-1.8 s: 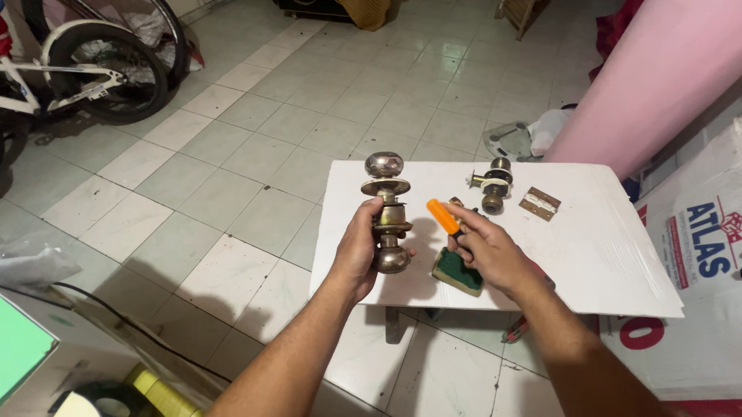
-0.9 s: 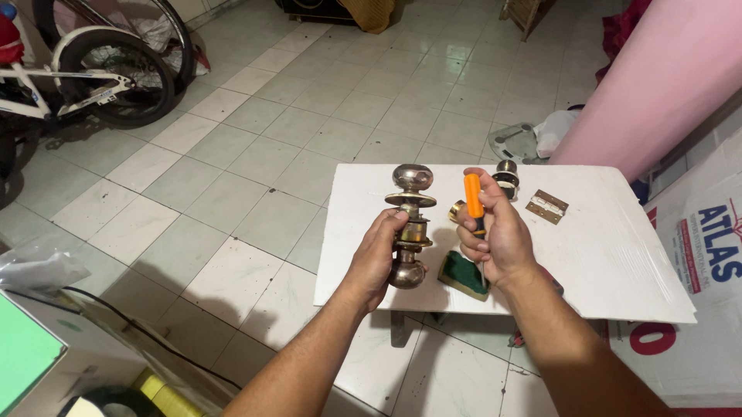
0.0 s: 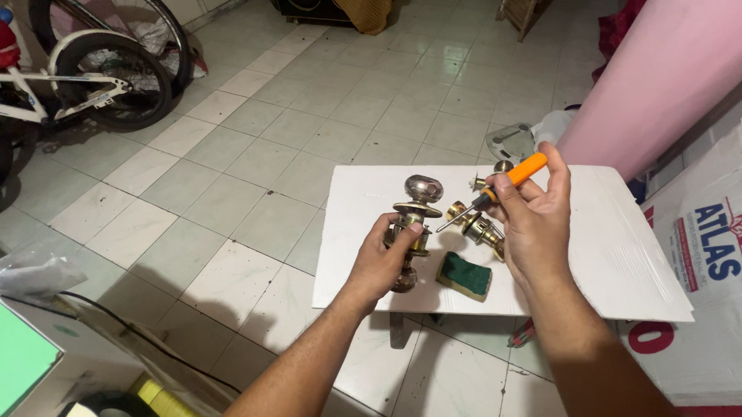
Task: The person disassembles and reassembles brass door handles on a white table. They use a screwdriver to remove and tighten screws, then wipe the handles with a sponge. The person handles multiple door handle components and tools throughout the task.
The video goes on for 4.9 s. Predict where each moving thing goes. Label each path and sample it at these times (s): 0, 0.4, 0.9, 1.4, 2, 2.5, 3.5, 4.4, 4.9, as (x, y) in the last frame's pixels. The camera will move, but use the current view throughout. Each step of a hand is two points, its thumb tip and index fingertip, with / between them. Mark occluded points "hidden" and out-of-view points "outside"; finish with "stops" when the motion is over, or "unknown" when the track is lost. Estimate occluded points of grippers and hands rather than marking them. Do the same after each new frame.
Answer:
double doorknob set with silver round knobs: (413, 232) (414, 233) (413, 234) (411, 233) (408, 231) (406, 227) (405, 227) (388, 235) (386, 237)
orange-handled screwdriver: (492, 195) (493, 194) (488, 195) (486, 195) (483, 196) (479, 199) (481, 206) (463, 228) (463, 232)
left hand: (417, 226)/(408, 218) (423, 230)/(417, 228) (426, 234)/(417, 231) (424, 233)/(418, 231) (423, 234)/(415, 231) (419, 234)/(412, 226) (420, 236)/(411, 221) (406, 242)/(397, 235) (404, 244)/(394, 240)
right hand: (503, 179)/(539, 148) (499, 180)/(541, 154) (494, 181)/(531, 149) (509, 173)/(523, 153) (510, 172)/(509, 154) (499, 184)/(497, 171) (501, 190)/(492, 179) (480, 220)/(476, 214) (480, 225)/(475, 218)

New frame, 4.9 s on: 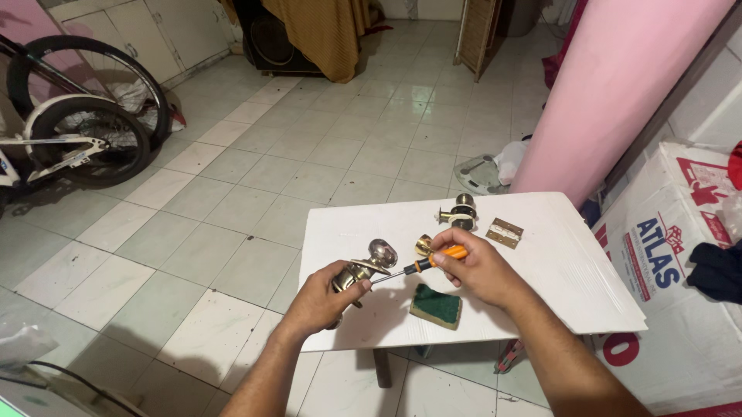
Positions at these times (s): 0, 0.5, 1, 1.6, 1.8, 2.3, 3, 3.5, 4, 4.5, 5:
double doorknob set with silver round knobs: (351, 277) (344, 286) (340, 283) (341, 282) (340, 281) (335, 283) (336, 280) (336, 282) (337, 281) (338, 280) (342, 278)
orange-handled screwdriver: (421, 265) (408, 281) (406, 279) (408, 277) (406, 276) (400, 278) (401, 277) (402, 279) (403, 276) stops
left hand: (368, 282)/(360, 279) (356, 291)/(348, 293) (351, 291)/(345, 288) (355, 290)/(349, 288) (354, 289)/(348, 288) (350, 290)/(341, 290) (351, 289)/(342, 284) (350, 291)/(343, 286) (352, 290)/(344, 286) (353, 289)/(346, 285) (356, 286)/(348, 280)
right hand: (434, 258)/(430, 251) (423, 278)/(422, 274) (419, 273)/(419, 272) (419, 271)/(419, 269) (418, 273)/(418, 264) (414, 276)/(412, 267) (415, 271)/(416, 266) (416, 271)/(415, 264) (415, 272)/(415, 262) (414, 273)/(415, 266) (421, 268)/(419, 262)

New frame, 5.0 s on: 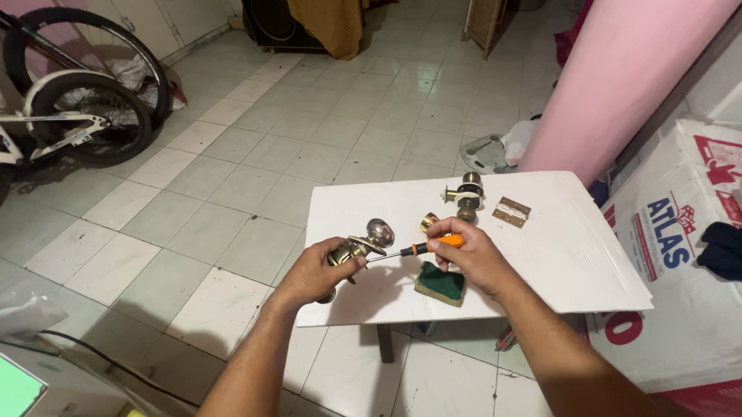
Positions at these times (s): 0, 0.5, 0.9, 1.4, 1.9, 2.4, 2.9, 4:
double doorknob set with silver round knobs: (349, 253) (349, 254) (348, 254) (348, 255) (344, 244) (351, 242) (360, 243) (381, 250)
orange-handled screwdriver: (415, 249) (415, 249) (415, 248) (413, 249) (440, 237) (453, 262) hidden hidden
left hand: (363, 260)/(355, 256) (361, 263)/(356, 260) (363, 262)/(355, 262) (363, 262)/(356, 257) (356, 248)/(352, 244) (356, 237)/(349, 240) (360, 233)/(363, 237) (394, 261)/(387, 257)
right hand: (430, 243)/(428, 238) (432, 238)/(430, 239) (429, 241)/(429, 235) (426, 247)/(428, 242) (451, 240)/(445, 234) (460, 265)/(465, 258) (423, 249)/(422, 246) (400, 244)/(400, 249)

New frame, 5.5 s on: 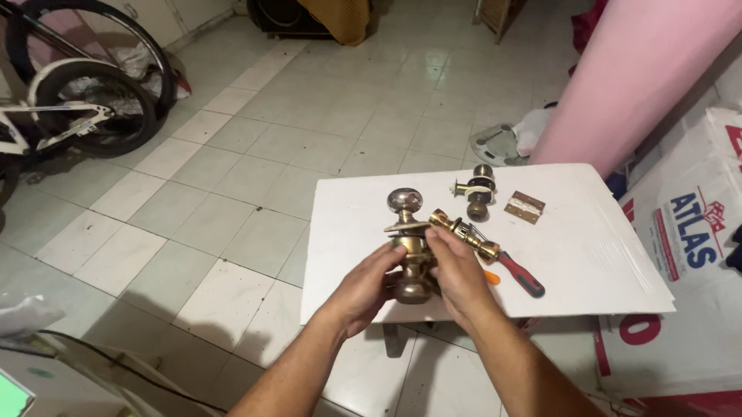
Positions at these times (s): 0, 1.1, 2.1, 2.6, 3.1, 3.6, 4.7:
double doorknob set with silver round knobs: (409, 246) (399, 243) (405, 248) (401, 247) stops
left hand: (402, 249)/(418, 247) (423, 260)/(397, 228) (421, 257)/(406, 240) (422, 263)/(400, 244) (411, 264)/(397, 257) stops
right hand: (432, 237)/(419, 233) (414, 239)/(412, 243) (430, 233)/(421, 234) (418, 239)/(418, 243) (412, 248)/(410, 247) (415, 248)/(415, 250) (415, 242)/(409, 242)

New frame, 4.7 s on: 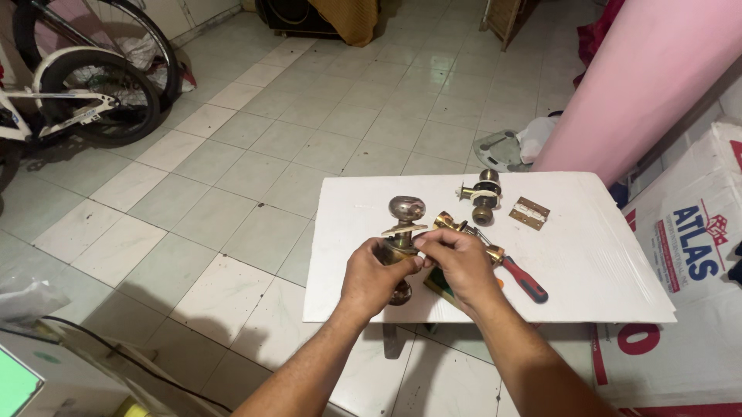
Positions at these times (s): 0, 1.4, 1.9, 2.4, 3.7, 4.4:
orange-handled screwdriver: (495, 281) (495, 281) (495, 281) (495, 281) (495, 281) (472, 269)
right hand: (420, 243)/(415, 242) (419, 243)/(413, 245) (417, 246)/(414, 246) (415, 245)/(414, 245) (416, 246)/(411, 246) (456, 245)/(453, 241)

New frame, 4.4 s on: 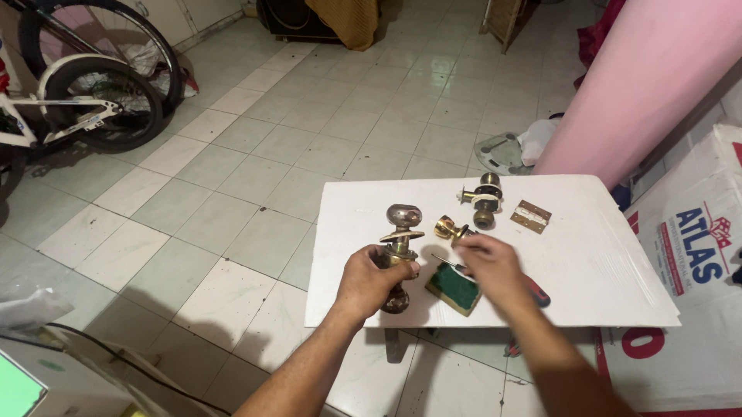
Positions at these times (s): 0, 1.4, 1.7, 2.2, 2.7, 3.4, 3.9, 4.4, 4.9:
double doorknob set with silver round knobs: (399, 255) (396, 261) (397, 261) (398, 263) (397, 262) (398, 261) (396, 259) (383, 264) (378, 266)
orange-handled screwdriver: (473, 273) (469, 230) (464, 232) (453, 229) (451, 225) (452, 225) (453, 232) (444, 251) (438, 255)
left hand: (416, 268)/(401, 265) (413, 273)/(396, 267) (413, 274)/(395, 267) (415, 278)/(396, 268) (415, 277)/(398, 268) (415, 275)/(398, 267) (409, 274)/(397, 270) (394, 280)/(382, 273) (385, 284)/(373, 275)
right hand: (458, 249)/(455, 245) (504, 218)/(491, 215) (497, 221)/(485, 219) (482, 205)/(472, 206) (468, 209)/(458, 202) (467, 214)/(457, 198) (464, 221)/(461, 216) (455, 247)/(451, 244) (448, 251)/(445, 248)

